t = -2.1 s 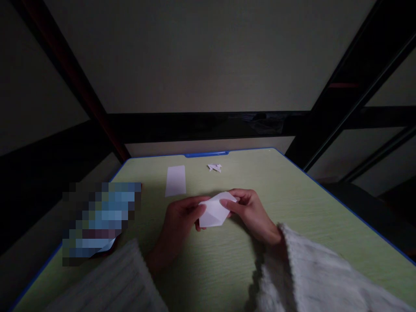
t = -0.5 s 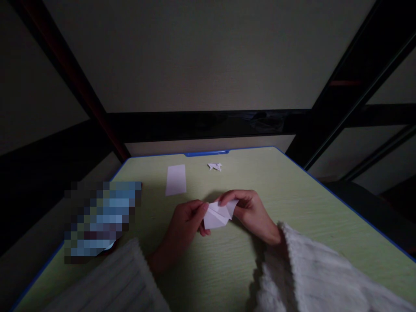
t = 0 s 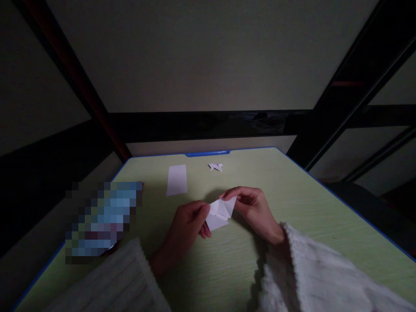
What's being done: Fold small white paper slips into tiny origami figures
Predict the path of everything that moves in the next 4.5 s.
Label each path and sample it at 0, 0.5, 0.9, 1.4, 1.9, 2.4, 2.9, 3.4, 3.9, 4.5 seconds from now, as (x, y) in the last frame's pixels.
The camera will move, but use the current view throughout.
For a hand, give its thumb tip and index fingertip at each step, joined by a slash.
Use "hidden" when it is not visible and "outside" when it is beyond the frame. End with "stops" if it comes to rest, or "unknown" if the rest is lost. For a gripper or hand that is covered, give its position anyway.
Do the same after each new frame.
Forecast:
partly folded white paper: (220, 213) (218, 220) (215, 219) (217, 222) (220, 218) (220, 222) (219, 224) (221, 221) (219, 214) (220, 211)
left hand: (211, 206)/(214, 220) (217, 211)/(218, 224) (213, 208)/(212, 221) (214, 210)/(213, 223) (219, 212)/(219, 220) (219, 214)/(222, 217) (218, 217)/(220, 214) (215, 217)/(216, 210) (207, 215)/(215, 210) (214, 216)/(218, 210)
right hand: (226, 200)/(225, 201) (222, 208)/(218, 196) (218, 211)/(216, 202) (213, 215)/(215, 210) (215, 209)/(219, 203) (221, 207)/(212, 210) (222, 214)/(219, 219) (228, 215)/(213, 213) (218, 215)/(215, 210) (220, 208)/(219, 211)

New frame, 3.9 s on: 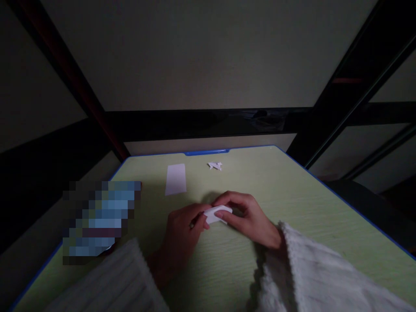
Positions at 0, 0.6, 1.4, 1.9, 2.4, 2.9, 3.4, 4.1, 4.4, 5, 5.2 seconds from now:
left hand: (205, 215)/(213, 209) (213, 216)/(217, 210) (212, 210)/(213, 212) (211, 211)/(215, 217) (211, 212)/(214, 218) (211, 212)/(215, 218) (210, 208)/(209, 219) (215, 215)/(211, 226) (214, 213)/(211, 226) (214, 213)/(213, 225) (213, 209)/(210, 222)
right hand: (216, 215)/(213, 210) (218, 208)/(217, 211) (219, 200)/(220, 204) (218, 205)/(222, 210) (215, 208)/(220, 213) (215, 207)/(221, 213) (213, 212)/(217, 205) (214, 211)/(220, 198) (213, 216)/(219, 198) (216, 206)/(219, 201) (218, 203)/(221, 197)

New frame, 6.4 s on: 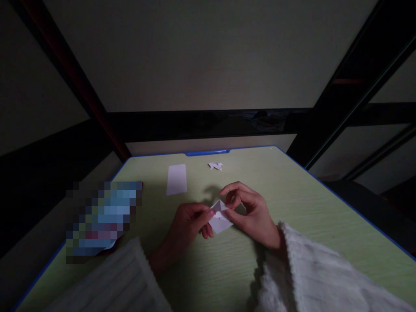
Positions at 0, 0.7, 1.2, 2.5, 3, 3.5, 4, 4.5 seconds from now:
partly folded white paper: (219, 218) (220, 222) (218, 216) (221, 225) (217, 216) (214, 208) (211, 216) (215, 220)
left hand: (216, 211)/(215, 224) (215, 216)/(216, 225) (216, 210)/(215, 219) (220, 217)/(216, 232) (215, 210)/(211, 224) (210, 203)/(208, 215) (213, 209)/(211, 220) (216, 213)/(217, 223)
right hand: (224, 209)/(233, 215) (221, 204)/(222, 211) (216, 208)/(223, 219) (217, 205)/(224, 216) (216, 204)/(227, 220) (215, 214)/(226, 203) (220, 214)/(216, 215) (219, 212)/(221, 216)

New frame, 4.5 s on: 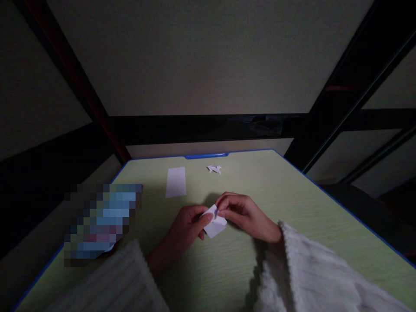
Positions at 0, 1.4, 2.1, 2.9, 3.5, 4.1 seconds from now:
partly folded white paper: (214, 222) (213, 223) (210, 216) (221, 209) (219, 215) (217, 216)
left hand: (214, 215)/(215, 225) (217, 217)/(213, 227) (213, 209)/(205, 224) (214, 215)/(222, 211) (213, 219)/(219, 211) (214, 213)/(215, 218)
right hand: (218, 213)/(219, 218) (214, 210)/(219, 222) (209, 215)/(218, 218) (220, 201)/(224, 208) (216, 208)/(221, 215) (216, 207)/(221, 215)

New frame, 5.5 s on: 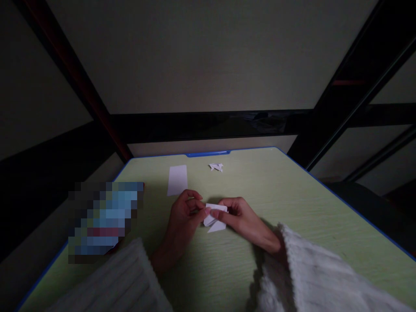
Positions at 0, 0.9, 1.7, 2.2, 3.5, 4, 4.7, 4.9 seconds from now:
partly folded white paper: (216, 218) (220, 213) (217, 218) (216, 224) (218, 207) (204, 209) (212, 216) (212, 216)
left hand: (213, 209)/(201, 200) (214, 210)/(210, 210) (214, 211)/(208, 221) (216, 214)/(209, 228) (218, 212)/(217, 226) (208, 201)/(211, 208) (216, 209)/(217, 219) (216, 209)/(218, 218)
right hand: (211, 213)/(215, 222) (215, 209)/(218, 216) (213, 214)/(216, 220) (212, 220)/(215, 226) (219, 201)/(219, 201) (214, 221)/(211, 201) (218, 203)/(220, 211) (218, 202)/(220, 208)

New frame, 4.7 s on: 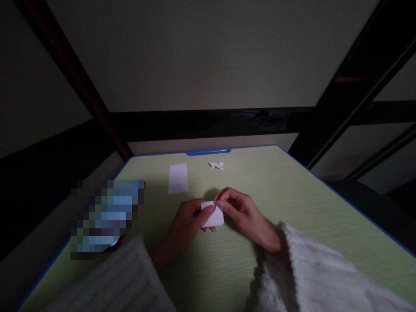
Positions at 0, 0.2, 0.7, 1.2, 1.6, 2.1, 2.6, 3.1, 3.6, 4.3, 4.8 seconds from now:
partly folded white paper: (212, 214) (213, 214) (212, 213) (209, 213) (210, 215) (213, 220) (218, 209) (222, 216) (222, 218) (216, 216) (215, 215)
left hand: (216, 206)/(218, 217) (216, 207)/(218, 216) (218, 208)/(220, 217) (216, 208)/(217, 215) (217, 210)/(216, 220) (220, 214)/(218, 224) (209, 199)/(211, 201) (214, 212)/(215, 211) (217, 213)/(219, 217) (213, 207)/(208, 211) (213, 207)/(207, 209)
right hand: (219, 201)/(220, 208) (218, 200)/(221, 206) (218, 202)/(219, 206) (217, 205)/(221, 207) (214, 207)/(223, 216) (216, 205)/(225, 223) (220, 195)/(225, 208) (219, 198)/(225, 208) (216, 200)/(224, 211) (213, 209)/(218, 217) (213, 211)/(216, 219)

